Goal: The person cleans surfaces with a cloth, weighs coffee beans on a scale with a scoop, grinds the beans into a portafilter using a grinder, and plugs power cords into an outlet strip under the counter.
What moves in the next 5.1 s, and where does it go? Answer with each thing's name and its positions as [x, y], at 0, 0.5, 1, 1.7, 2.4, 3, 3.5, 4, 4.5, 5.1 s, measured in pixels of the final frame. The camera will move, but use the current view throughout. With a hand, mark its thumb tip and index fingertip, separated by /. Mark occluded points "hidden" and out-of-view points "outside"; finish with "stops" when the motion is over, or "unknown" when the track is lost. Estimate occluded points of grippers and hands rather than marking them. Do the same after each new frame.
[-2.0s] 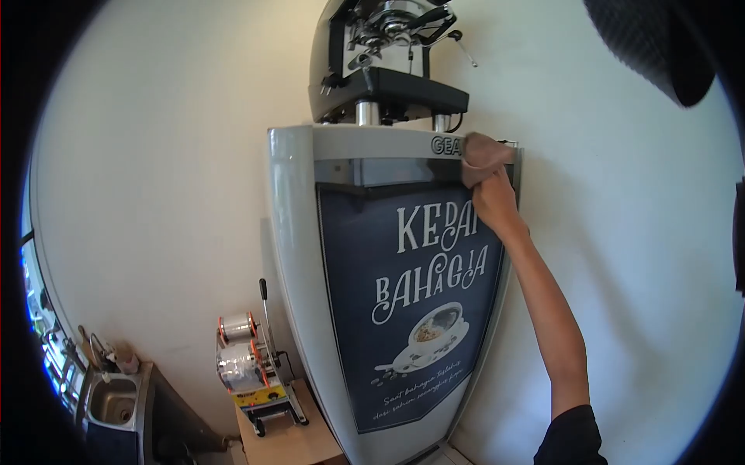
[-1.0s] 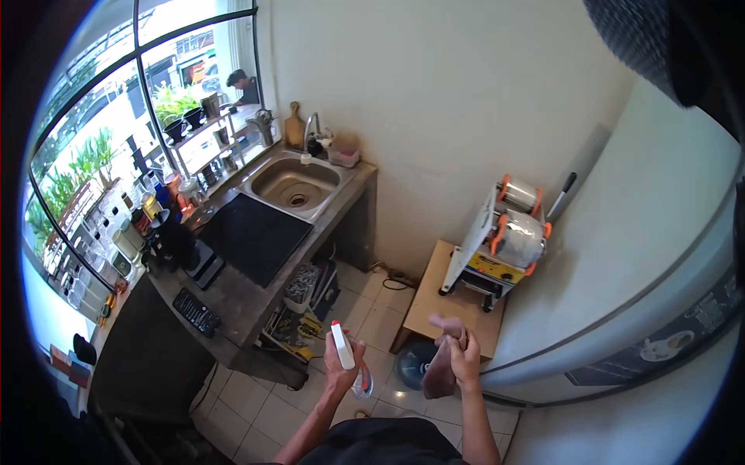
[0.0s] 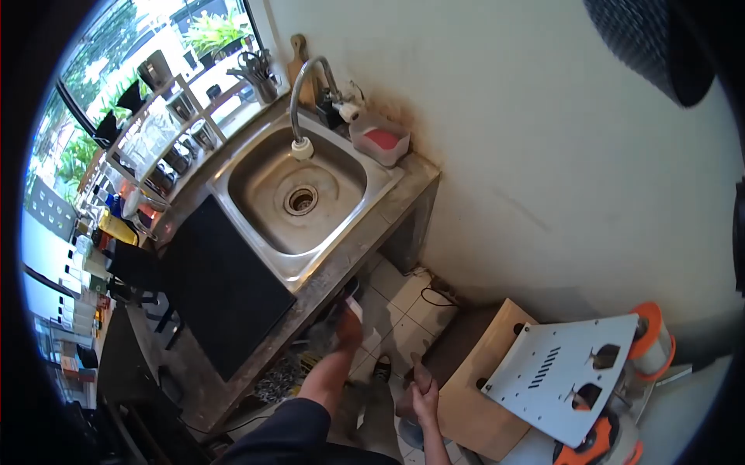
brown cleaning cloth: [411, 389] [427, 388] [422, 357] [293, 110] [310, 75] hidden hidden hidden hidden hidden
left hand: [353, 314]/[341, 301] [328, 307]/[312, 302] [412, 329]/[405, 330] [260, 76]/[253, 58] [314, 81]/[299, 68] [251, 132]/[219, 118] [132, 437]/[124, 411] outside outside outside
right hand: [412, 384]/[424, 378] [424, 382]/[434, 377] [410, 358]/[443, 335] [341, 141]/[352, 124] [310, 48]/[318, 27] [255, 77]/[263, 53] unknown

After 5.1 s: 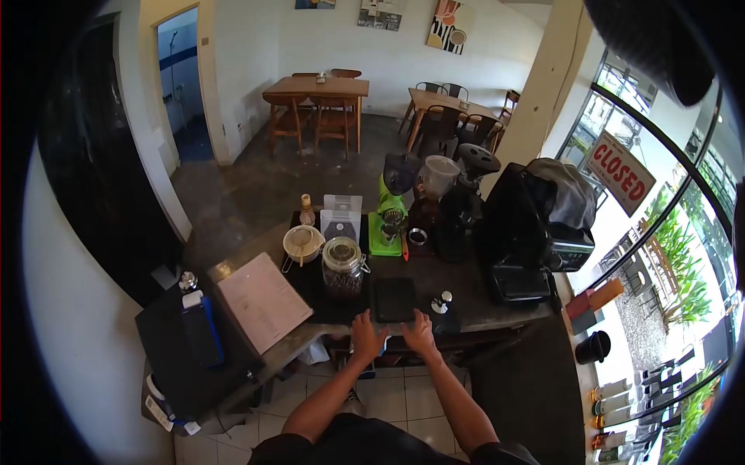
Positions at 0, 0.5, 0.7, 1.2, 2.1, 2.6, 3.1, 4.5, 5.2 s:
small steel dosing cup: [391, 223] [391, 223] [391, 223] [389, 230] [401, 281] stops
left hand: [386, 330]/[367, 312] [389, 320]/[375, 302] [388, 318]/[374, 301] [402, 318]/[372, 301] [402, 317]/[373, 301] [383, 310]/[374, 305] [382, 312]/[373, 306] [352, 281]/[352, 235] [354, 277]/[352, 231]
right hand: [404, 324]/[417, 308] [410, 314]/[418, 302] [410, 310]/[418, 295] [381, 243]/[397, 225] [403, 296]/[416, 269] [431, 305]/[432, 292] [444, 295]/[442, 291] [360, 271]/[362, 251] [371, 268]/[372, 255]

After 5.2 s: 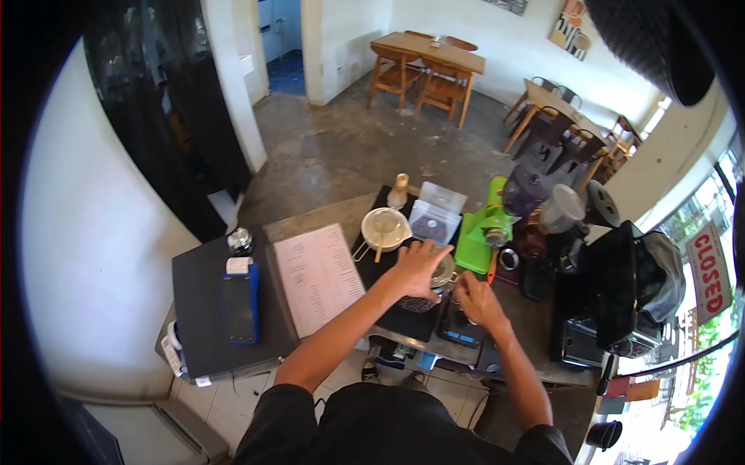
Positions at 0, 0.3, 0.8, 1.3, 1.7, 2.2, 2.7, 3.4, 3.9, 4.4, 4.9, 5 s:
hinged glass lid of the coffee bean jar: [438, 269] [435, 264] [414, 240] stops
black coffee scoop: hidden hidden hidden [463, 251] [431, 271] [432, 274] [439, 273] [501, 316] [501, 313] [503, 295] [442, 276] [438, 279]
left hand: [435, 300]/[450, 247] [436, 286]/[448, 241] [418, 262]/[425, 227] stops
right hand: [456, 296]/[463, 281] [459, 300]/[460, 291] [438, 279]/[443, 282] [481, 261]/[485, 265] [450, 278]/[451, 278] [446, 272]/[451, 272] [460, 280]/[466, 279] [505, 329]/[508, 329] [501, 330]/[507, 325] [504, 317]/[510, 312] [448, 288]/[450, 288] [444, 286]/[447, 284]

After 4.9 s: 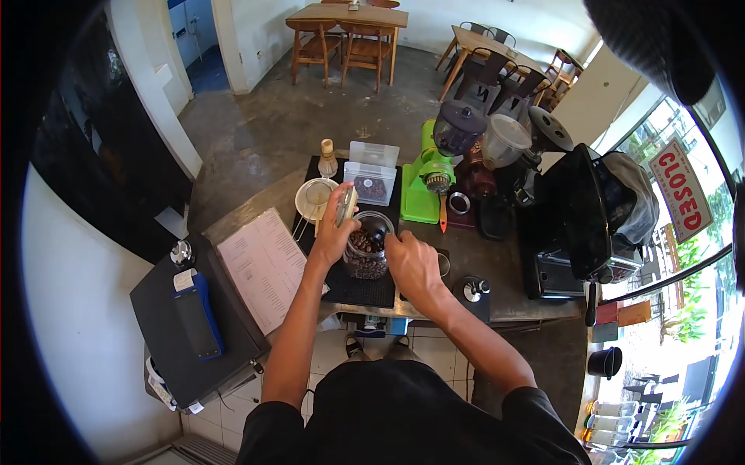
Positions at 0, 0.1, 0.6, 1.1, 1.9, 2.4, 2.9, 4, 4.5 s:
hinged glass lid of the coffee bean jar: [346, 206] [345, 206] [345, 207] [345, 206] [346, 205] [355, 204] [372, 225] [334, 218] [334, 218]
black coffee scoop: [380, 237] [377, 241] [425, 238] [461, 262] [465, 253] [401, 245] hidden hidden hidden
left hand: [354, 225]/[351, 184] [353, 225]/[351, 183] [354, 226]/[350, 183] [351, 225]/[350, 183] [352, 224]/[351, 184] [362, 225]/[365, 182] [380, 247]/[380, 196] [304, 233]/[320, 240] [352, 271]/[364, 263]
right hand: [392, 248]/[395, 248] [388, 247]/[391, 244] [443, 257]/[444, 254] [468, 279]/[474, 274] [472, 275]/[476, 268] [396, 276]/[405, 254] [387, 277]/[397, 249] [436, 295]/[436, 281] [601, 319]/[598, 319]

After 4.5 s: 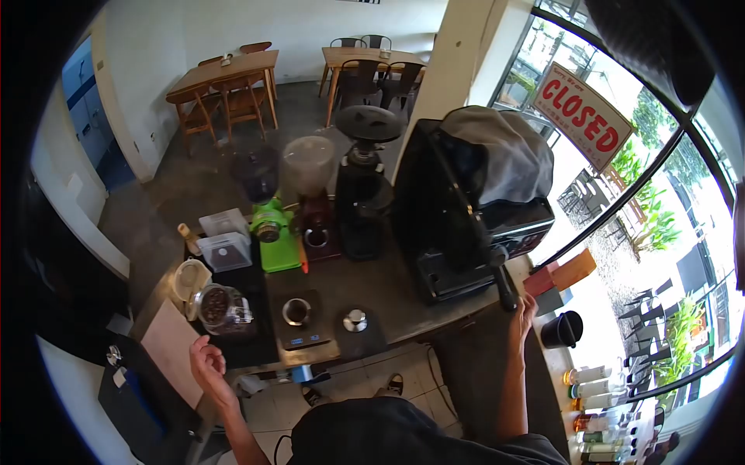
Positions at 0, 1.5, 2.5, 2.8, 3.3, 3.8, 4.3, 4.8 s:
steel portafilter with black handle: [502, 279] [465, 291] [456, 292] [468, 301] [452, 319] [449, 324] [441, 324] [455, 311]
grey and yellow cloth: [501, 155] [501, 155] [501, 155] [497, 154] [574, 233] [464, 300] [456, 312] [472, 317]
left hand: [195, 345]/[209, 335] [435, 292]/[421, 300] [453, 320]/[446, 325] [464, 327]/[454, 328] [453, 344]/[434, 345] [458, 343]/[435, 347] [447, 343]/[427, 345] [454, 342]/[435, 341]
right hand: [521, 301]/[519, 299] [454, 303]/[454, 302] [550, 191]/[555, 175] [534, 151]/[534, 145] [604, 203]/[599, 199] [468, 328]/[470, 310] [462, 325]/[467, 299] [487, 306]/[477, 301]

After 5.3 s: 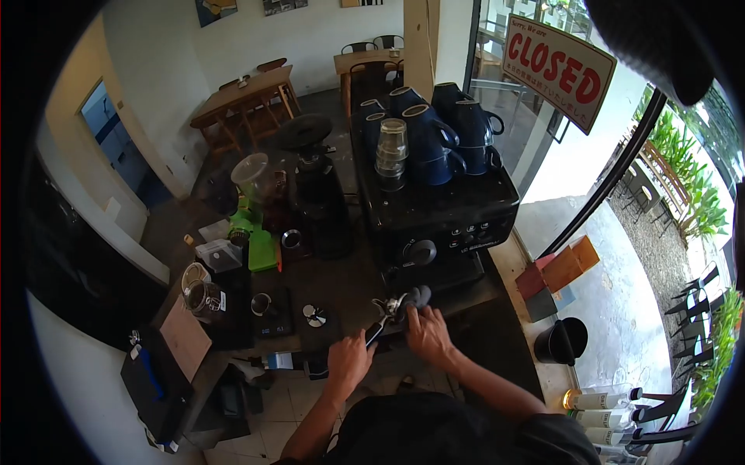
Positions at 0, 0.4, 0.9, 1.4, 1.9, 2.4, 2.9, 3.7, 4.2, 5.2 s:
steel portafilter with black handle: [388, 313] [390, 316] [385, 342] [399, 330] [386, 324] [380, 320] [369, 324] [337, 321] [307, 314] [306, 292]
grey and yellow cloth: [416, 302] [420, 322] [411, 343] [435, 304] [402, 324] [401, 332] [390, 316] [340, 252] [308, 206] hidden
left hand: [374, 348]/[362, 339] [370, 351]/[364, 336] [367, 359]/[369, 345] [391, 366]/[384, 352] [379, 354]/[368, 345] [366, 348]/[356, 338] [365, 348]/[353, 337] [341, 356]/[332, 354] [304, 350]/[299, 348] [293, 322]/[300, 334]
right hand: [406, 335]/[407, 302] [421, 297]/[417, 300] [396, 337]/[400, 318] [429, 302]/[431, 283] [404, 342]/[411, 312] [405, 334]/[408, 312] [396, 345]/[393, 312] [332, 252]/[349, 224] [305, 214]/[303, 194] [321, 142]/[332, 139]

